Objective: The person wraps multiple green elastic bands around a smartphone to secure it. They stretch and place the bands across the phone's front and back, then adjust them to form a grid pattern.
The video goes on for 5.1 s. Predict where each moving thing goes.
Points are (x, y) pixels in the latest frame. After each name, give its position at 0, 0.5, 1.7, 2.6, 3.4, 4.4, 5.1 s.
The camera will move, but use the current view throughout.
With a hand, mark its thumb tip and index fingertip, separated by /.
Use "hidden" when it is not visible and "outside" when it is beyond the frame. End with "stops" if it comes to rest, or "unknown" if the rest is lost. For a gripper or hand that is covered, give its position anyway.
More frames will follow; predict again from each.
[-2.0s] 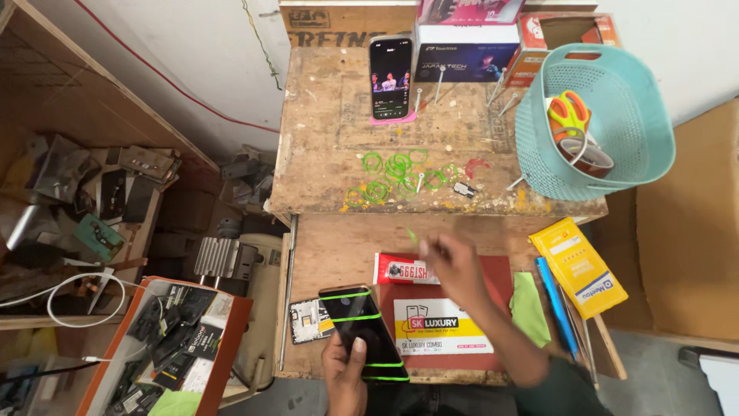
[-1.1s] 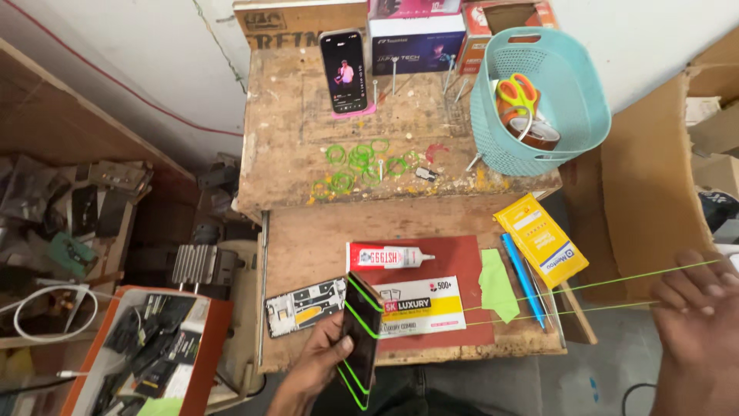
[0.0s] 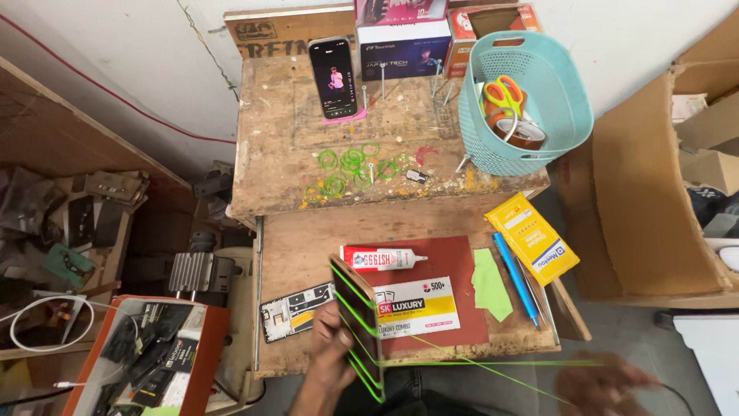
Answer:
black smartphone: (358, 327) (437, 350) (446, 352) (413, 300) (397, 310) (434, 326) (443, 358)
green rubber band: (473, 363) (462, 387) (432, 341) (410, 308) (434, 319) (473, 369) (437, 359)
left hand: (346, 335)/(363, 315) (425, 356)/(426, 323) (427, 370)/(420, 349) (412, 317)/(401, 290) (391, 312)/(391, 298) (419, 336)/(418, 312) (414, 374)/(428, 329)
right hand: (630, 381)/(626, 372) outside/(461, 307) (452, 369)/(423, 324) (429, 314)/(430, 300) (503, 338)/(508, 344) (515, 409)/(453, 288) (438, 381)/(428, 348)

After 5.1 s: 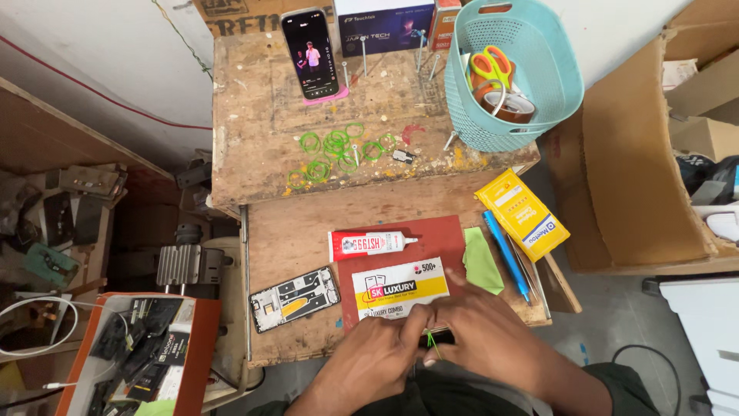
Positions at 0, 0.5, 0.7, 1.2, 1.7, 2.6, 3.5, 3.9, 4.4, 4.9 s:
black smartphone: (436, 339) (430, 306) (424, 301) (429, 306) (445, 305) (451, 307) (433, 307) (427, 310) (435, 312) (439, 313)
green rubber band: (431, 340) (421, 316) (419, 308) (426, 308) (439, 314) (442, 320) (431, 311) (426, 317) (431, 320) (435, 320)
left hand: (408, 355)/(420, 310) (413, 327)/(400, 287) (414, 313)/(393, 289) (422, 313)/(397, 292) (431, 330)/(413, 306) (428, 332)/(416, 315) (417, 318)/(393, 305) (411, 321)/(389, 307) (418, 323)/(392, 309) (421, 323)/(395, 308)
right hand: (432, 361)/(421, 329) (470, 311)/(477, 299) (461, 326)/(471, 316) (458, 318)/(467, 313) (463, 309)/(475, 260) (469, 313)/(469, 276) (464, 326)/(474, 318) (465, 332)/(471, 328) (471, 328)/(478, 321) (477, 327)/(481, 318)

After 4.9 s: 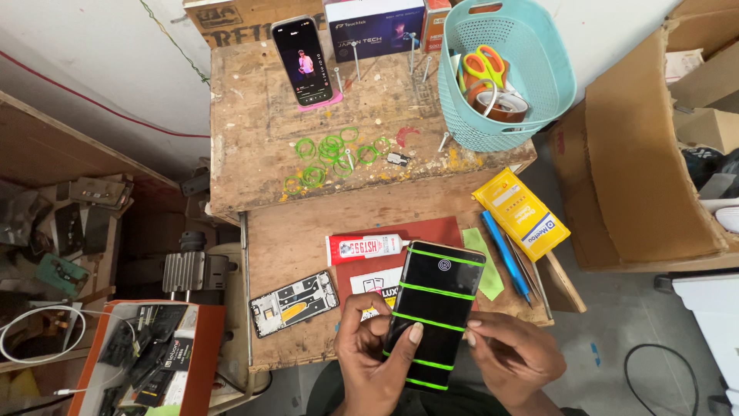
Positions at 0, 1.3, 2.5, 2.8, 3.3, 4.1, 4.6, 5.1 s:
black smartphone: (433, 314) (374, 367) (339, 366) (351, 372) (298, 309) (322, 298) (385, 339) (403, 390)
green rubber band: hidden (397, 268) (338, 318) (335, 322) (368, 350) (405, 353) (405, 351) (427, 376)
left hand: (415, 325)/(388, 310) (376, 331)/(375, 334) (334, 325)/(331, 328) (326, 319)/(329, 318) (244, 269)/(247, 267) (267, 258)/(273, 258) (357, 292)/(358, 290) (417, 342)/(413, 339)
right hand: (472, 328)/(476, 319) (399, 265)/(395, 257) (348, 319)/(347, 317) (353, 340)/(358, 337) (443, 394)/(446, 383) outside/(489, 352) (418, 409)/(401, 311) (415, 372)/(410, 347)

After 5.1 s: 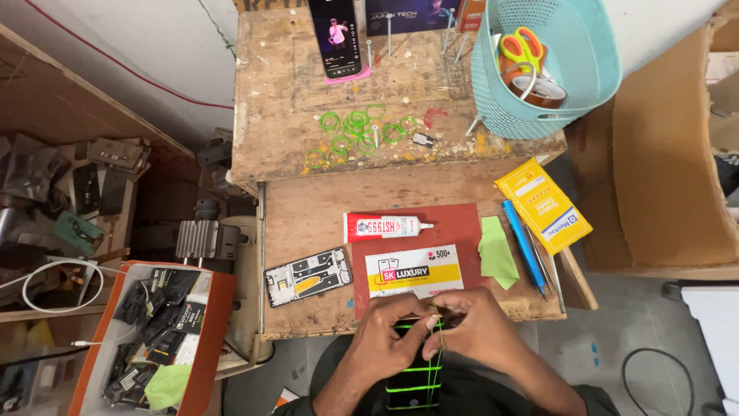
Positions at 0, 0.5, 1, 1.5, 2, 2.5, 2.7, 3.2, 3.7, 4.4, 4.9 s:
black smartphone: (413, 364) (408, 368) (380, 309) (384, 311) (400, 352) (375, 352) (374, 351) (388, 351) (316, 272) (363, 281) (407, 345)
green rubber band: (438, 352) (421, 360) (386, 301) (386, 299) hidden hidden hidden hidden hidden hidden hidden
green rubber band: hidden hidden hidden hidden hidden (335, 153) (344, 176) (387, 309) (378, 330) (451, 336) (432, 340)
left hand: (431, 319)/(428, 315) (412, 310)/(414, 309) (338, 254)/(340, 254) (329, 266)/(331, 265) (387, 322)/(380, 286) (367, 307)/(367, 309) (365, 306)/(361, 313) (374, 300)/(378, 300) (267, 233)/(272, 230) (291, 232)/(305, 230) (413, 295)/(414, 288)
right hand: (425, 348)/(421, 325) (430, 350)/(418, 332) (434, 350)/(432, 322) (431, 346)/(436, 295) (391, 308)/(386, 301) (335, 171)/(332, 164) (354, 192)/(356, 190) (397, 317)/(399, 312) (446, 403)/(461, 386) (498, 342)/(445, 275) (421, 354)/(430, 316)

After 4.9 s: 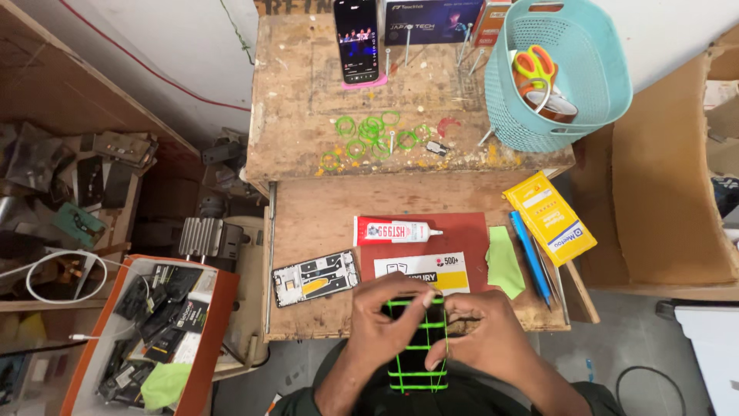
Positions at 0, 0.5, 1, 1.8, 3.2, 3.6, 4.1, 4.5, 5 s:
black smartphone: (418, 344) (429, 361) (391, 319) (390, 301) (389, 333) (389, 346) (378, 345) (383, 346) (374, 308)
green rubber band: (443, 341) (454, 344) (401, 312) (402, 294) hidden hidden hidden hidden hidden
green rubber band: hidden hidden hidden hidden hidden (355, 152) (383, 145) (389, 278) (398, 301)
left hand: (428, 294)/(429, 287) (450, 315)/(445, 311) (372, 261)/(372, 258) (356, 246)/(357, 243) (357, 274)/(364, 283) (380, 304)/(381, 312) (366, 303)/(369, 312) (370, 299)/(368, 287) (338, 253)/(343, 257)
right hand: (430, 355)/(439, 318) (440, 349)/(439, 324) (454, 348)/(446, 318) (445, 341)/(450, 320) (432, 349)/(422, 317) (362, 160)/(362, 150) (387, 152)/(387, 145) (407, 274)/(402, 273) (442, 327)/(448, 326)

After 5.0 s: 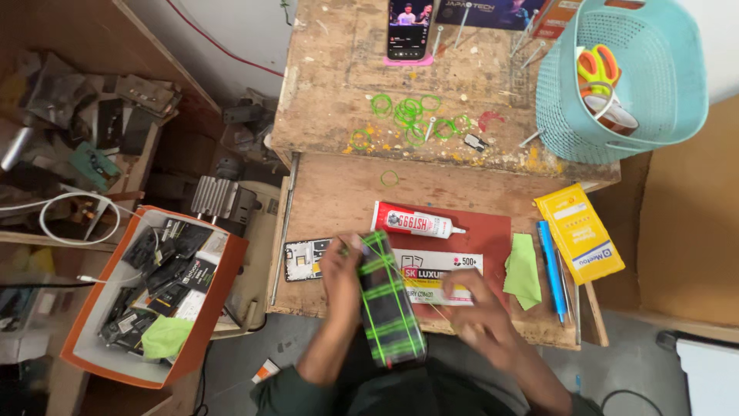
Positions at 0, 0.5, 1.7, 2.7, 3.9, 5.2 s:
black smartphone: (388, 300) (378, 225) (493, 338) (446, 295) (410, 279) (447, 304)
green rubber band: (416, 298) (441, 327) (530, 328) (456, 295) (415, 280) (450, 304)
left hand: (359, 239)/(362, 243) (338, 183)/(348, 185) (501, 309)/(511, 297) (411, 248)/(418, 237) (342, 267)/(362, 215) (434, 297)/(440, 268)
right hand: (460, 333)/(465, 332) outside (491, 359)/(507, 276) (460, 349)/(449, 319) (481, 324)/(476, 298) (482, 306)/(451, 288)

